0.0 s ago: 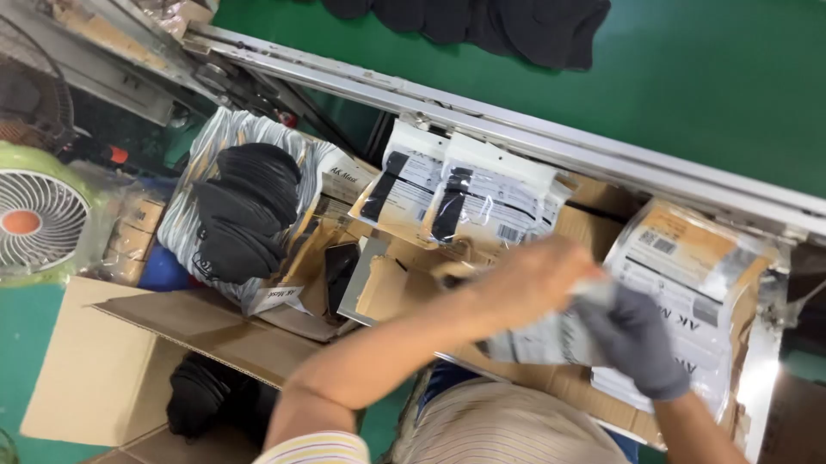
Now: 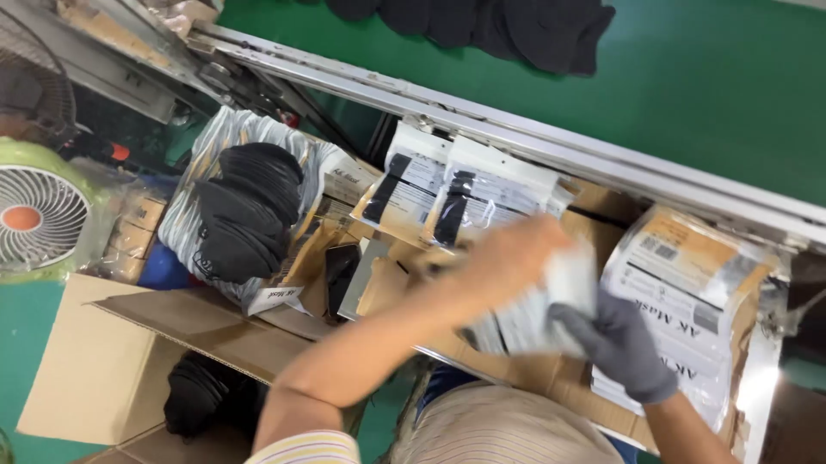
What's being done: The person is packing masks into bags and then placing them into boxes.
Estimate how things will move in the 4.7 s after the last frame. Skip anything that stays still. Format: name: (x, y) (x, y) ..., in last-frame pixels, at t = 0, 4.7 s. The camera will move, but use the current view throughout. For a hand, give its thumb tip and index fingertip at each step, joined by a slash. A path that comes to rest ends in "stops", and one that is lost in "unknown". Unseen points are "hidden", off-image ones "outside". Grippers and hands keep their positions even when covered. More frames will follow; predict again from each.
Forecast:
AK Mask plastic bag: (523, 303) (481, 170)
left hand: (550, 256)/(564, 239) (154, 193)/(123, 189)
right hand: (576, 308)/(567, 304) outside

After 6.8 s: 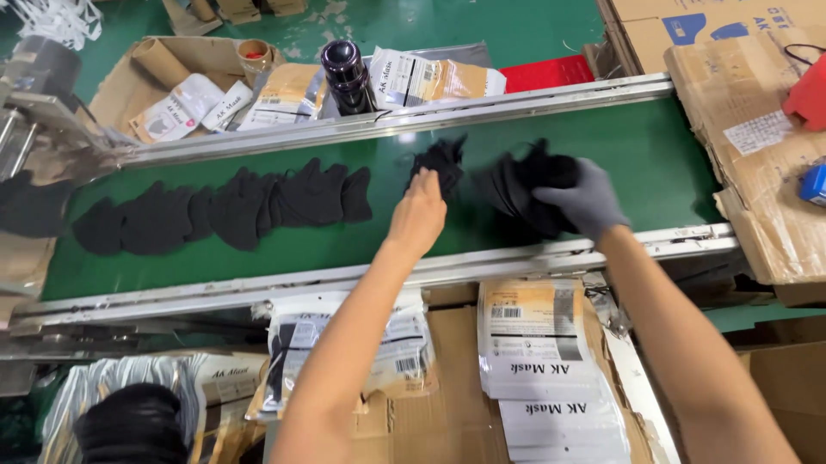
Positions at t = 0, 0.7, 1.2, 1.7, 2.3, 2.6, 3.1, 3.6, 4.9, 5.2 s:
AK Mask plastic bag: (536, 338) (536, 338) (536, 338) (514, 330) (491, 321) (481, 351) (464, 456) (470, 399) (343, 350) (343, 350)
stack of black masks: (532, 191) (518, 323) (516, 334) (549, 325) (555, 362) (551, 376) (514, 447) hidden hidden hidden
left hand: (440, 202)/(434, 178) (511, 364)/(495, 272) (501, 354)/(506, 280) (520, 384)/(517, 375) (515, 350)/(515, 345) (528, 385)/(528, 355) (526, 432)/(517, 429) (509, 380)/(496, 359) (271, 248)/(242, 204) (266, 210)/(261, 187)
right hand: (532, 195)/(544, 171) (525, 358)/(541, 282) (516, 366)/(513, 305) (542, 372)/(544, 317) (548, 370)/(539, 353) (538, 380)/(528, 358) outside (501, 390)/(493, 375) unknown

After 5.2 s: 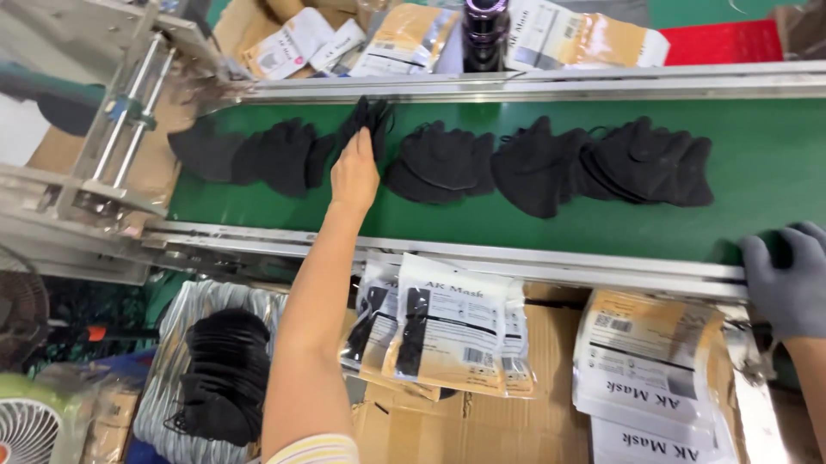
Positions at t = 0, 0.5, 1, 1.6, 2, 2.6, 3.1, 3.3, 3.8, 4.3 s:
AK Mask plastic bag: (641, 361) (641, 361) (641, 361) (641, 361) (641, 361) (641, 361) (630, 361) (601, 354) (612, 383) outside
stack of black masks: (641, 164) (641, 164) (572, 170) (678, 331) (647, 369) (678, 344) (716, 380) (661, 425) (681, 408) outside
left hand: (374, 161)/(375, 136) (455, 172)/(458, 143) (543, 192)/(551, 153) (641, 359)/(614, 280) (611, 414)/(641, 300) (593, 367)/(601, 328) (604, 403)/(616, 390) (604, 379)/(609, 366) (623, 420)/(633, 390) outside/(615, 450)
right hand: (755, 248)/(776, 247) (748, 241)/(797, 244) (604, 186)/(627, 160) (640, 364)/(684, 311) (603, 386)/(655, 311) (648, 371)/(656, 321) (698, 389)/(704, 342) (664, 425)/(651, 394) (627, 425)/(622, 399) outside

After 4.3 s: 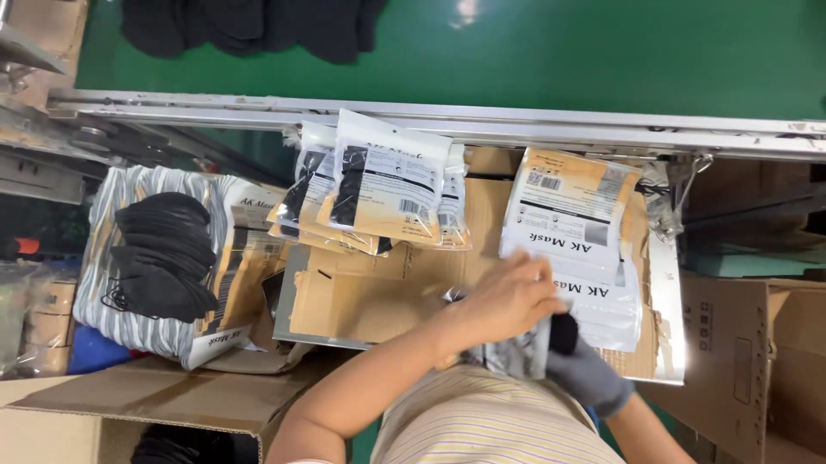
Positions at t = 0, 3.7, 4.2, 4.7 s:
AK Mask plastic bag: (503, 335) (363, 188) stops
small bunch of black masks: hidden (148, 285) (157, 273) outside
left hand: (565, 313)/(563, 295) (189, 271)/(137, 283) (174, 291)/(137, 301) (208, 25)/outside

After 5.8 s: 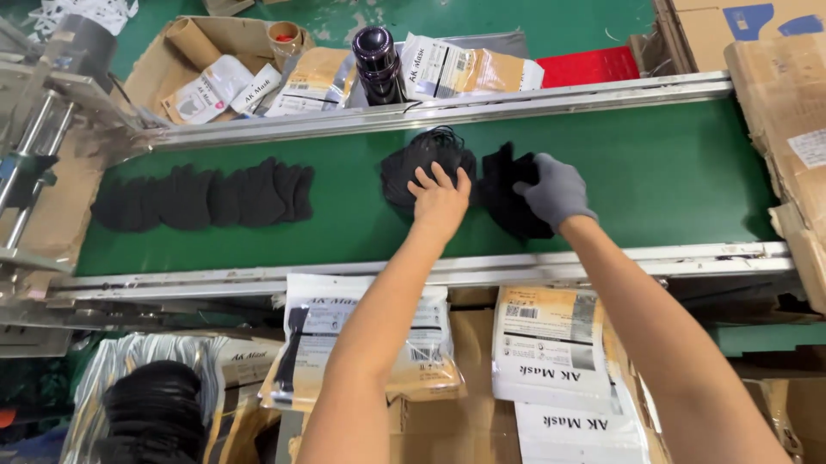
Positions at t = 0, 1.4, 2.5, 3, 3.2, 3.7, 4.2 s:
AK Mask plastic bag: (549, 345) (549, 345) (535, 328) (525, 363) outside (550, 431) (367, 352)
stack of black masks: (514, 191) (550, 323) (581, 386) (604, 379) outside hidden hidden
left hand: (452, 198)/(456, 168) (530, 348)/(538, 285) (557, 355)/(557, 343) (588, 425)/(577, 374) (561, 443)/(557, 440) (564, 416)/(550, 390) (347, 310)/(303, 272)
right hand: (515, 190)/(529, 167) (559, 347)/(557, 298) (580, 383)/(574, 361) (575, 415)/(565, 390) outside/(524, 445) (554, 420)/(550, 402) (420, 402)/(407, 343)

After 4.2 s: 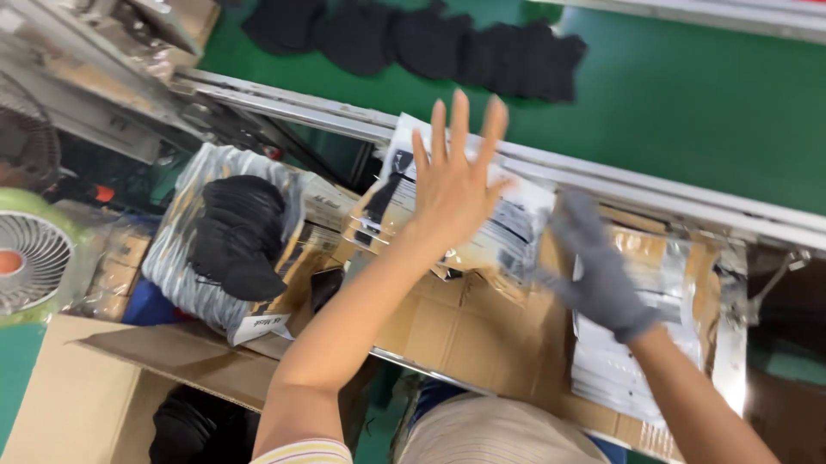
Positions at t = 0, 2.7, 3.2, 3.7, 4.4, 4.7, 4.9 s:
stack of black masks: (529, 62) (529, 62) (529, 62) (529, 62) (731, 45) (630, 50) (686, 79)
small bunch of black masks: (239, 271) (236, 249) (239, 238) (183, 94) outside outside outside
left hand: (509, 156)/(486, 99) (287, 238)/(265, 238) (273, 237)/(268, 238) (199, 126)/(157, 92) (557, 92)/(559, 37) (553, 77)/(566, 43) (569, 65)/(577, 40)

